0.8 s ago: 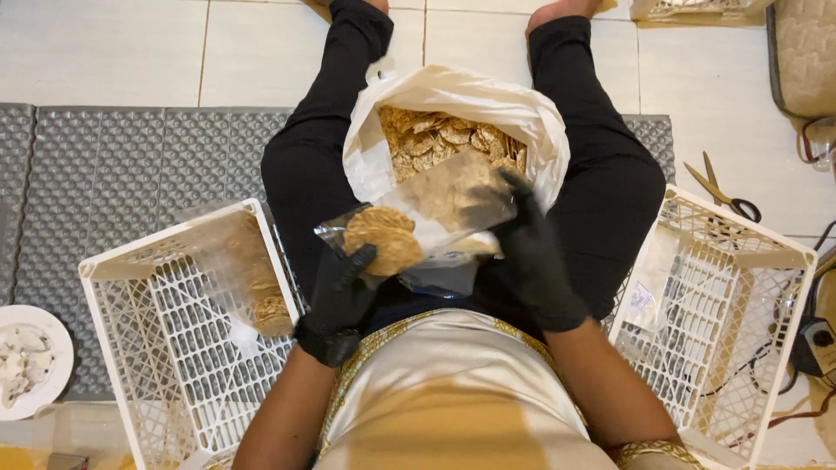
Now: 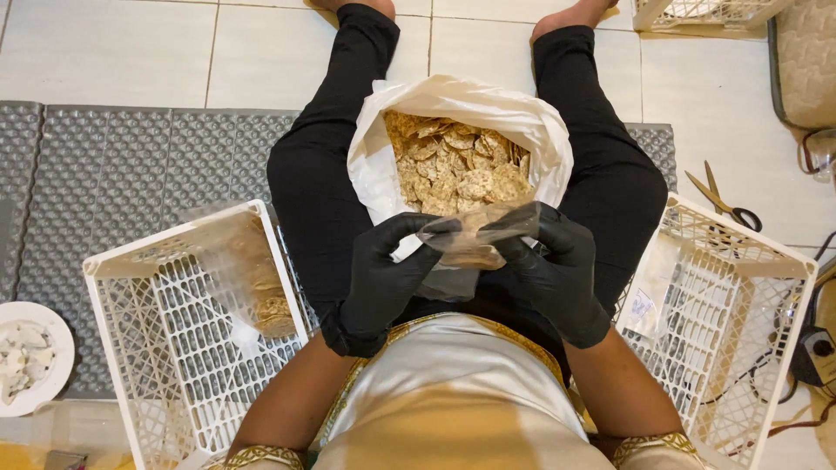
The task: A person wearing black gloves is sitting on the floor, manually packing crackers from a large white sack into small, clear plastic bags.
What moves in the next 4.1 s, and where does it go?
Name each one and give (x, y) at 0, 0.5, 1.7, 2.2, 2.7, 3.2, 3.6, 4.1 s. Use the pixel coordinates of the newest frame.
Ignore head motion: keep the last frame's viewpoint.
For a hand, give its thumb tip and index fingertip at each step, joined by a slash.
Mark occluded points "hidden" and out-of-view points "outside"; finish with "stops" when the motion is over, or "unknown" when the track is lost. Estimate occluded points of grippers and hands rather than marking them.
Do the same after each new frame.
small clear plastic bag of crackers: (475, 239) (472, 241) (455, 264) (484, 266) (446, 243) (458, 260) (456, 263) (452, 267)
left hand: (459, 238)/(453, 221) (440, 220)/(438, 212) (455, 245)/(450, 223) (473, 301)/(486, 264) (448, 274)/(448, 234) (461, 289)/(466, 254) (458, 286)/(461, 267) (451, 291)/(444, 253)
right hand: (491, 237)/(494, 227) (510, 229)/(512, 219) (458, 273)/(469, 244) (456, 203)/(490, 193) (450, 274)/(427, 230) (513, 180)/(480, 176) (400, 265)/(434, 265) (427, 208)/(478, 203)

